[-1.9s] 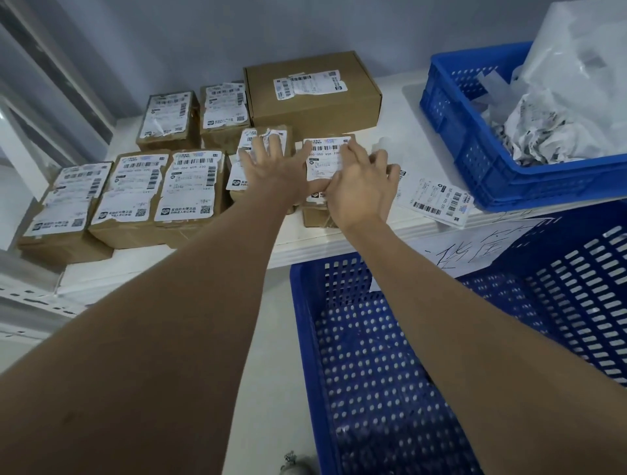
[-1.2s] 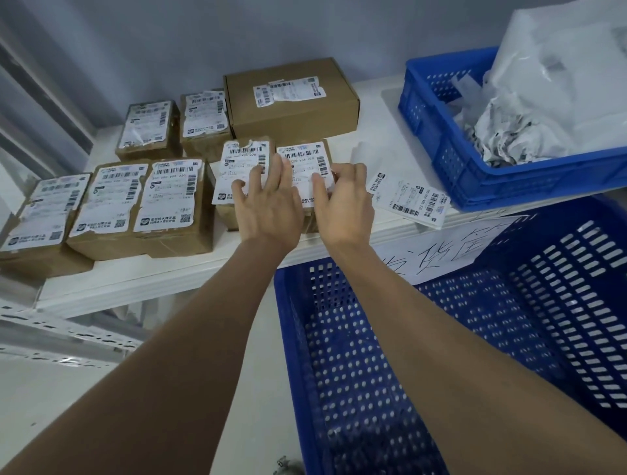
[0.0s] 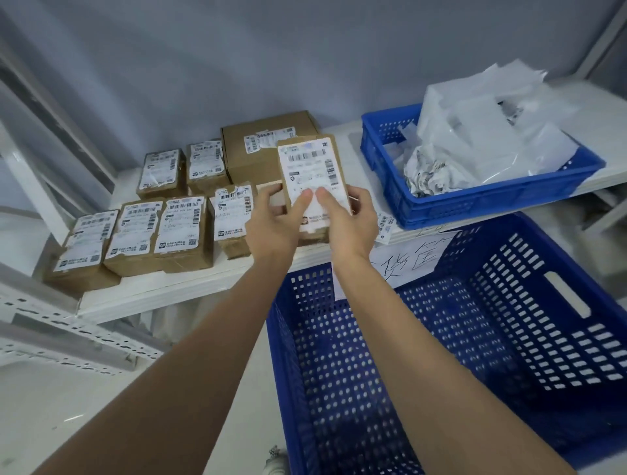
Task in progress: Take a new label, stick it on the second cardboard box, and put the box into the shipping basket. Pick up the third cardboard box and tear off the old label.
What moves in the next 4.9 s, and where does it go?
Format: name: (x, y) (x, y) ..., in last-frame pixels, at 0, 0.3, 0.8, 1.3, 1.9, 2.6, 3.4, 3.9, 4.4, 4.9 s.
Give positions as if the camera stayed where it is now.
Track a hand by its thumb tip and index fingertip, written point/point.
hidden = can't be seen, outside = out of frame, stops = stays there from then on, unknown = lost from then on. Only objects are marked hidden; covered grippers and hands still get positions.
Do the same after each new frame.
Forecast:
small cardboard box with a neat label: (312, 186) (369, 315) (351, 340) (348, 362) (348, 372) stops
small taped cardboard box with a worn label: (234, 219) (234, 219) (234, 219) (234, 219) (234, 219) (241, 215) (252, 343) outside outside outside
worn white shipping label: (233, 212) (233, 212) (233, 212) (233, 212) (233, 212) (236, 212) (227, 348) outside outside outside
left hand: (317, 187)/(291, 186) (365, 322)/(347, 319) (350, 347)/(341, 347) (342, 369)/(329, 369) (326, 288)/(325, 300) (231, 225)/(228, 253) (223, 452)/(229, 442) unknown
right hand: (323, 191)/(338, 189) (372, 320)/(386, 316) (359, 345)/(367, 347) (356, 370)/(363, 370) (333, 275)/(332, 292) (248, 227)/(260, 239) (224, 406)/(257, 418) outside outside unknown

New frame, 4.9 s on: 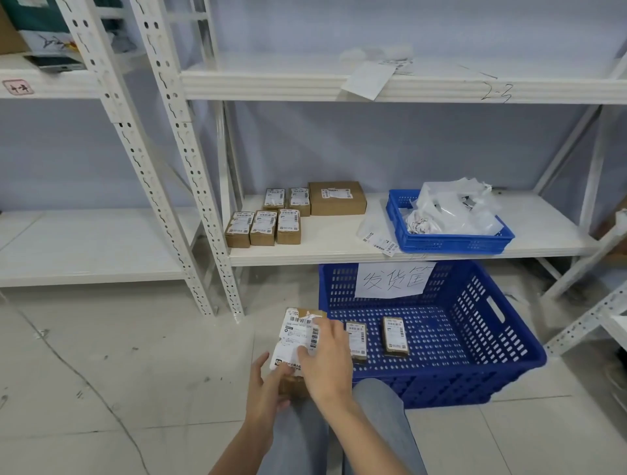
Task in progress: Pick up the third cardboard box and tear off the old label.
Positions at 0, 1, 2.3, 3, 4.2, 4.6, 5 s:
worn white shipping label: (296, 341) (291, 338) (290, 341) (291, 337) (294, 358) (297, 358) (289, 350)
left hand: (294, 367)/(280, 354) (286, 382)/(281, 352) (291, 380)/(274, 354) (299, 383)/(278, 354) (296, 391)/(273, 358) (300, 385)/(275, 357) (292, 384)/(267, 355)
right hand: (302, 341)/(312, 320) (269, 366)/(275, 366) (278, 361)/(277, 367) (272, 330)/(288, 343) (272, 309)/(289, 323) (291, 315)/(292, 327) (287, 309)/(292, 322)

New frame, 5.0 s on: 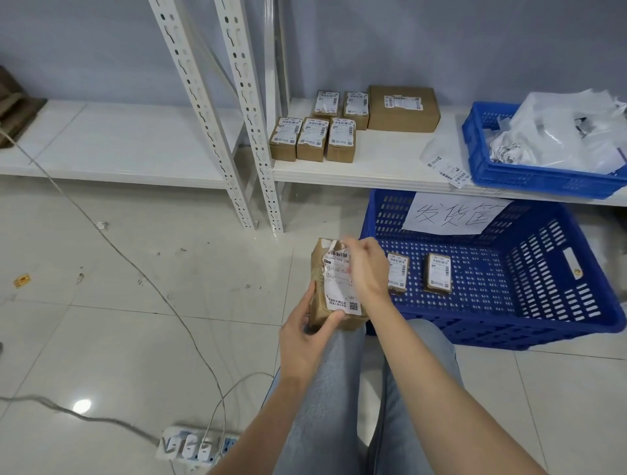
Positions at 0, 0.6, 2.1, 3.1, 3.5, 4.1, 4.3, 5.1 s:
worn white shipping label: (341, 281) (341, 281) (346, 281) (343, 279) (340, 279) (327, 275) (334, 274) (333, 265)
left hand: (341, 315)/(316, 282) (345, 316)/(318, 282) (344, 317)/(315, 281) (342, 315)/(314, 281) (340, 313)/(314, 280) (330, 311)/(309, 281) (334, 306)/(309, 278) (330, 304)/(309, 278)
right hand: (343, 236)/(346, 251) (338, 260)/(346, 263) (366, 233)/(360, 251) (365, 240)/(363, 249) (356, 255)/(352, 253) (340, 275)/(337, 271) (346, 261)/(371, 231) (329, 272)/(328, 276)

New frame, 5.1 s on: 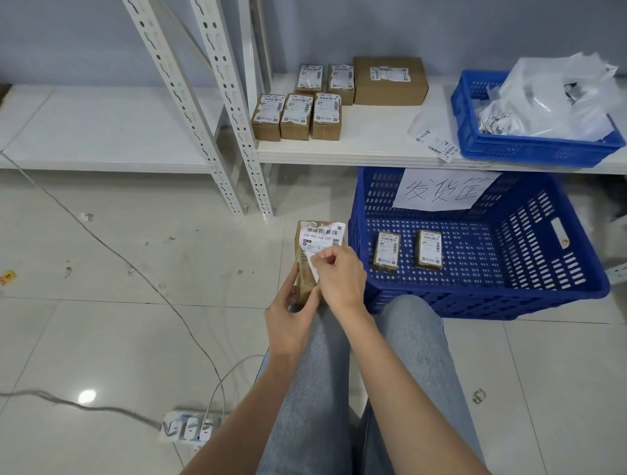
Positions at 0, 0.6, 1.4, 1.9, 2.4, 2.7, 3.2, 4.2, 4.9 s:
right hand: (316, 253)/(315, 257) (307, 269)/(316, 274) (320, 260)/(319, 270) (320, 251)/(320, 269) (312, 280)/(316, 275) (303, 273)/(316, 268) (306, 251)/(316, 251) (322, 232)/(325, 244) (319, 247)/(327, 247)

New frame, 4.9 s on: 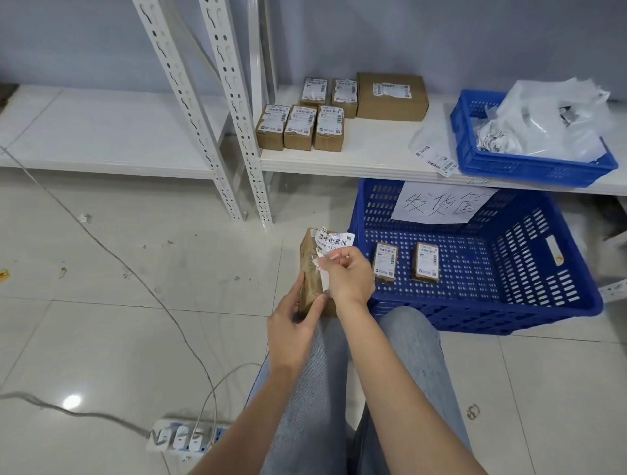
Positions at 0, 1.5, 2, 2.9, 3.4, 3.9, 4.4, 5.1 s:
left hand: (321, 296)/(302, 270) (317, 290)/(300, 272) (296, 277)/(300, 278) (297, 261)/(299, 277) (306, 274)/(299, 276) stops
right hand: (320, 256)/(327, 256) (313, 257)/(314, 258) (304, 285)/(305, 277) (310, 270)/(311, 274) (308, 268)/(316, 272) (326, 276)/(320, 281) (333, 270)/(326, 269) (333, 270)/(333, 270)

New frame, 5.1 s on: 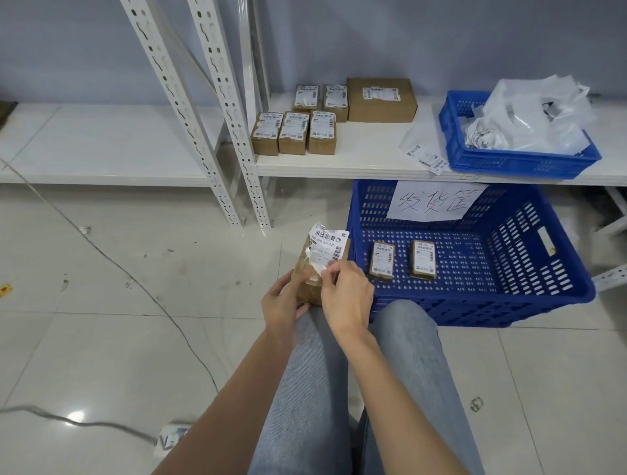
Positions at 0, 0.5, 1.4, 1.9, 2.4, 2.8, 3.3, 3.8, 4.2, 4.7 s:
worn white shipping label: (326, 248) (328, 247) (334, 245) (326, 250) (330, 250) (327, 254) (323, 255) (322, 257) (323, 256) (317, 261)
left hand: (308, 271)/(302, 269) (306, 265)/(304, 268) (312, 271)/(303, 265) (303, 280)/(302, 277) (307, 267)/(288, 274) (295, 263)/(282, 286) (303, 277)/(285, 280) (304, 279)/(289, 280) (306, 279)/(290, 279) (304, 280)/(284, 275)
right hand: (330, 265)/(330, 266) (311, 270)/(327, 266) (332, 255)/(332, 252) (325, 252)/(327, 261) (319, 254)/(325, 260) (305, 266)/(323, 271) (328, 260)/(326, 268) (332, 259)/(331, 268) (338, 251)/(338, 261) (340, 233)/(345, 241)

